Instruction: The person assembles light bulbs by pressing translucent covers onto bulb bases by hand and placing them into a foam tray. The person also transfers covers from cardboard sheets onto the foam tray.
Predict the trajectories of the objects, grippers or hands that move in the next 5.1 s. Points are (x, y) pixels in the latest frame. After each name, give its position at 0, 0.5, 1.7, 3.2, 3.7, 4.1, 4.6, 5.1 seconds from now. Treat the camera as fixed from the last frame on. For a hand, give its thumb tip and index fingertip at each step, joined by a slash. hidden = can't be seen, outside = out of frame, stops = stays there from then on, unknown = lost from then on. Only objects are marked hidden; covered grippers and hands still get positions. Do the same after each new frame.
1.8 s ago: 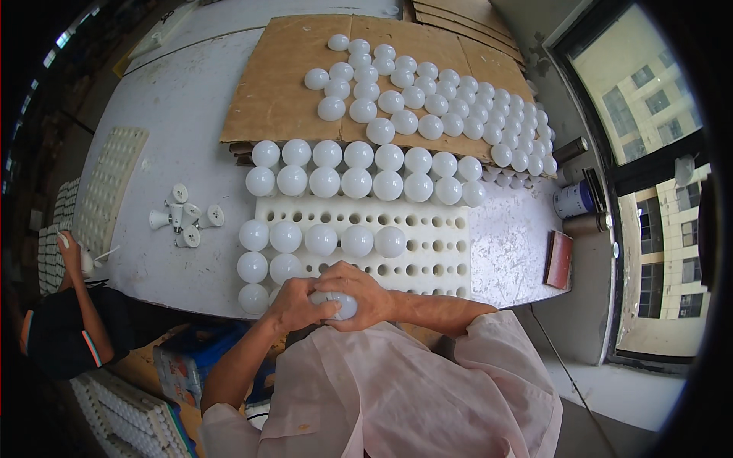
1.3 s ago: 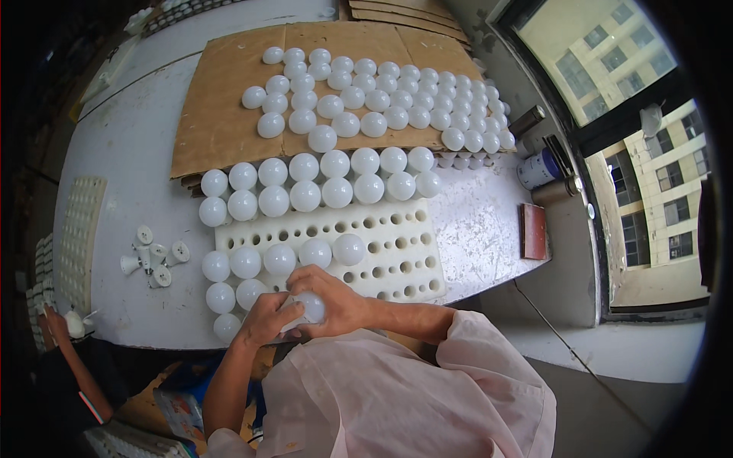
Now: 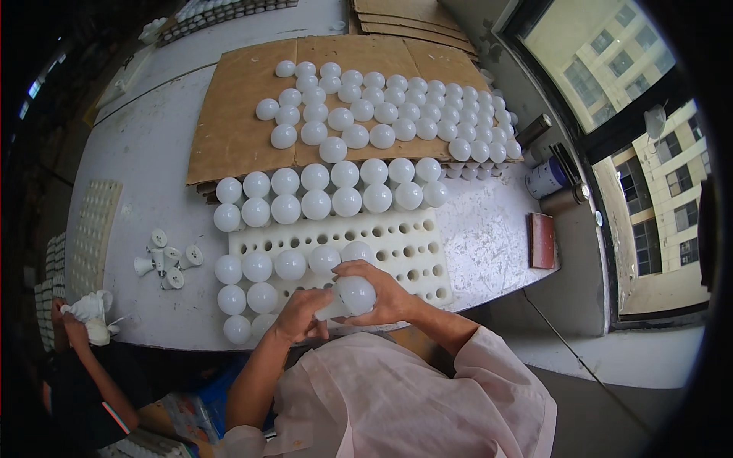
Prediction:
white LED bulb: (350, 297) (316, 296) (292, 292) stops
translucent bulb cover: (268, 109) (268, 109) (273, 109) (289, 316) (280, 322) (291, 332) (313, 322) (344, 320)
white LED bulb base: (173, 278) (173, 278) (183, 295) (252, 327) (250, 330) (255, 337) (281, 323) (330, 312)
left hand: (325, 293)/(340, 305) (264, 345)/(270, 338) (197, 311)/(184, 303) (278, 343)/(276, 320) (278, 340)/(278, 323) (284, 345)/(287, 329) (306, 334)/(305, 324) (340, 319)/(329, 315)
right hand: (348, 323)/(341, 272) (315, 312)/(312, 275) (274, 124)/(273, 98) (295, 339)/(265, 295) (281, 339)/(255, 301) (286, 343)/(271, 324) (302, 335)/(295, 313) (332, 329)/(326, 305)

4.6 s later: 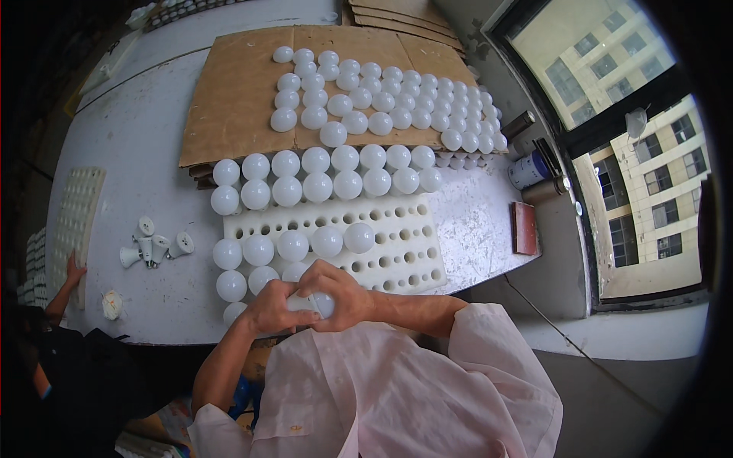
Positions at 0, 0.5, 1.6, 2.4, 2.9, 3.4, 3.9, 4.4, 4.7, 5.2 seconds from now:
translucent bulb cover: (322, 305) (350, 302) (389, 234) stops
translucent bulb cover: (333, 134) (333, 134) (333, 134) (396, 162) (400, 210) (341, 242) (344, 275) (331, 299) (343, 310) (362, 305)
white LED bulb base: (300, 303) (334, 298) hidden hidden hidden hidden hidden hidden hidden hidden
white LED bulb base: (129, 256) (129, 256) (129, 256) (132, 259) (125, 269) (235, 286) (317, 290) (309, 304) (322, 314) (344, 307)
left hand: (317, 316)/(311, 307) (347, 301)/(333, 298) (258, 287)/(258, 277) (138, 258)/(137, 275) (130, 262)/(131, 275) (249, 309)/(246, 282) (326, 317)/(318, 286) (325, 325)/(312, 303) (337, 328)/(322, 304) (358, 324)/(345, 301)
right hand: (311, 318)/(306, 295) (340, 310)/(337, 286) (355, 190)/(353, 162) (400, 154)/(391, 142) (394, 220)/(400, 189) (344, 271)/(330, 221) (347, 304)/(322, 259) (331, 320)/(305, 281) (331, 324)/(315, 303) (351, 319)/(345, 302)

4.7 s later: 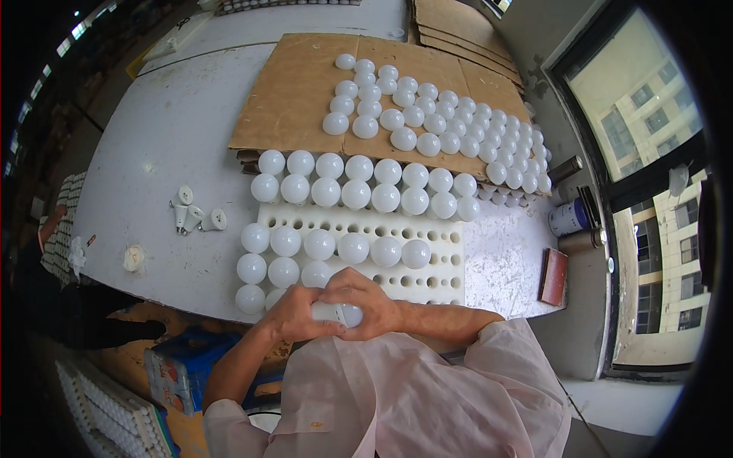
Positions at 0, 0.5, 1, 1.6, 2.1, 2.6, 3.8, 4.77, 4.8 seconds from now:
translucent bulb cover: (350, 315) (371, 314) (367, 269) (441, 254) stops
translucent bulb cover: (403, 139) (403, 139) (403, 139) (403, 139) (408, 139) (448, 168) (378, 248) (382, 297) (379, 298)
white LED bulb base: (328, 313) (364, 307) (364, 290) hidden hidden hidden hidden hidden hidden
white LED bulb base: (184, 196) (184, 196) (184, 196) (184, 196) (184, 196) (184, 196) (259, 283) (345, 302) (344, 302)
left hand: (341, 331)/(333, 306) (362, 332)/(356, 307) (330, 260)/(374, 281) (318, 297)/(328, 284) (225, 261)/(221, 252) (177, 222)/(170, 216) (282, 303)/(285, 281) (358, 326)/(345, 299) (357, 327)/(344, 300)
right hand: (336, 326)/(324, 300) (357, 325)/(354, 307) (360, 304)/(364, 246) (435, 268)/(450, 236) (407, 153)/(416, 129) (464, 171)/(461, 159) (381, 283)/(372, 232) (374, 324)/(357, 275) (373, 326)/(355, 276)

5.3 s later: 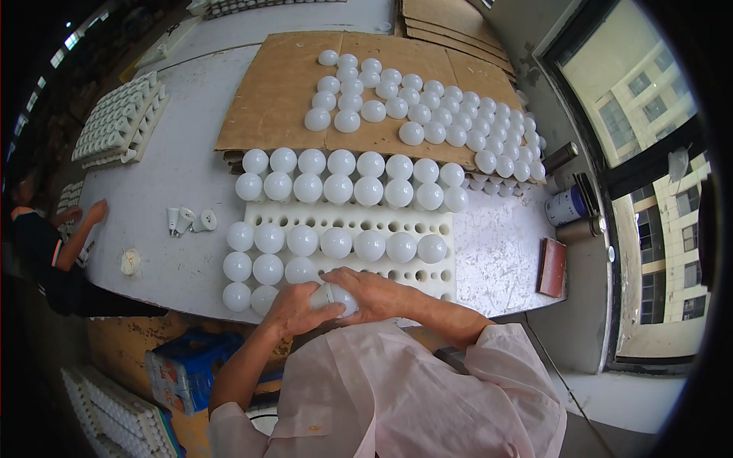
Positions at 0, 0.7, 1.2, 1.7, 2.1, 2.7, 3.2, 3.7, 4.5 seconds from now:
translucent bulb cover: (342, 301) (348, 319) (347, 321) (347, 327) (341, 323) (320, 275) (301, 296) (299, 303) (299, 303)
translucent bulb cover: (317, 119) (317, 119) (317, 119) (317, 119) (317, 119) (317, 119) (317, 119) (317, 119) (333, 117)
white LED bulb base: (322, 298) (323, 313) (323, 314) (325, 319) (321, 318) (306, 300) hidden hidden hidden
white LED bulb base: (173, 218) (173, 218) (173, 218) (173, 218) (173, 218) (173, 218) (173, 218) (173, 218) (156, 238)
left hand: (341, 314)/(324, 298) (342, 324)/(328, 311) (340, 317)/(333, 312) (339, 322)/(332, 319) (338, 321)/(332, 318) (312, 287)/(319, 296) (186, 302)/(189, 295) (174, 237)/(168, 237) (168, 249)/(169, 244)
right hand: (344, 322)/(325, 277) (338, 328)/(322, 303) (337, 333)/(321, 304) (336, 337)/(326, 315) (334, 331)/(325, 313) (319, 298)/(312, 264) (314, 316)/(296, 309) (319, 235)/(311, 214) (334, 109)/(346, 93)

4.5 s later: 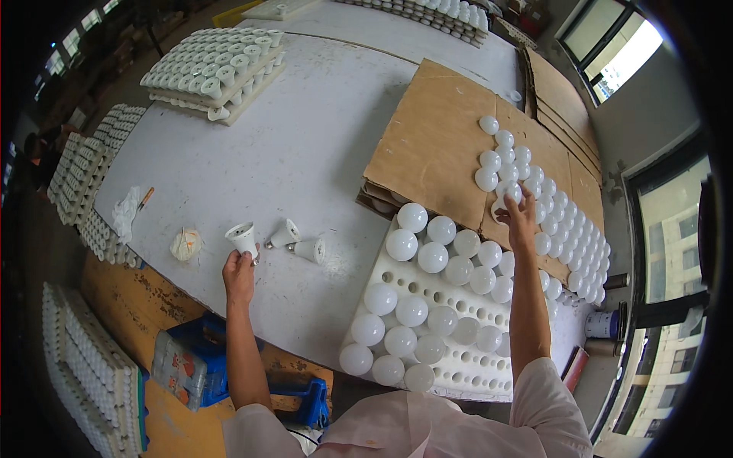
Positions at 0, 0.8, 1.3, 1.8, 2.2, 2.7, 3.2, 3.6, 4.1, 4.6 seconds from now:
translucent bulb cover: (503, 210) (482, 369) (469, 388) (457, 390) (463, 397) (466, 394) (467, 405) (483, 371) (502, 336) (458, 354)
white LED bulb base: (243, 239) (451, 380) (452, 395) (452, 392) (464, 401) (466, 402) (471, 413) (470, 397) (476, 343) hidden
left hand: (250, 254)/(249, 246) (437, 396)/(438, 364) (437, 408)/(435, 378) (451, 399)/(433, 374) (458, 402)/(441, 379) (459, 403)/(447, 380) (459, 411)/(447, 389) (471, 372)/(468, 367) (399, 373)/(406, 373) (278, 280)/(272, 265)
right hand: (505, 202)/(513, 186) (468, 386)/(468, 346) (457, 404)/(454, 366) (445, 403)/(443, 368) (447, 400)/(459, 386) (452, 400)/(456, 388) (455, 409)/(463, 399) (461, 391)/(481, 348) (481, 348)/(499, 314) (448, 367)/(458, 344)

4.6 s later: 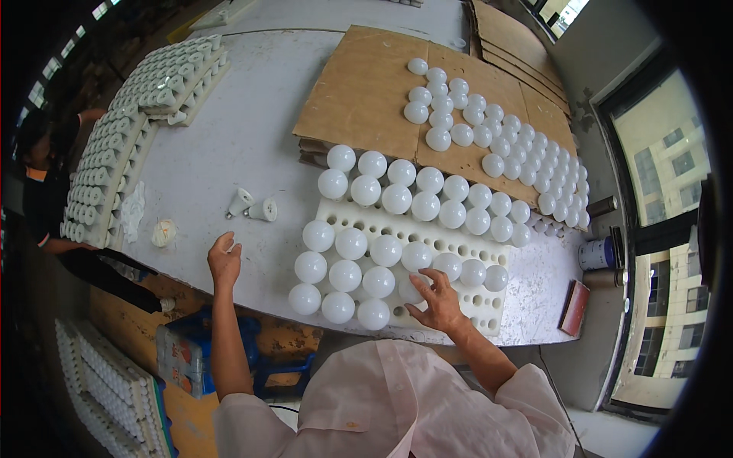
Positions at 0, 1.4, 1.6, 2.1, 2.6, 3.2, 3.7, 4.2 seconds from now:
translucent bulb cover: (438, 139) (440, 198) (418, 267) (413, 301) (398, 314) (418, 324) (414, 290) (447, 307)
white LED bulb base: (265, 211) (282, 279) (351, 287) (384, 308) (376, 315) (401, 325) (398, 317) (427, 309)
left hand: (236, 246)/(230, 234) (299, 299)/(294, 274) (358, 314)/(354, 281) (387, 335)/(381, 304) (390, 338)/(376, 315) (416, 335)/(404, 327) (398, 292)/(417, 308) (266, 300)/(272, 293)
right hand: (412, 306)/(412, 277) (438, 218)/(432, 181) (413, 296)/(408, 238) (410, 332)/(398, 284) (397, 341)/(383, 293) (409, 340)/(410, 321) (413, 326)/(419, 268) (433, 320)/(453, 290)

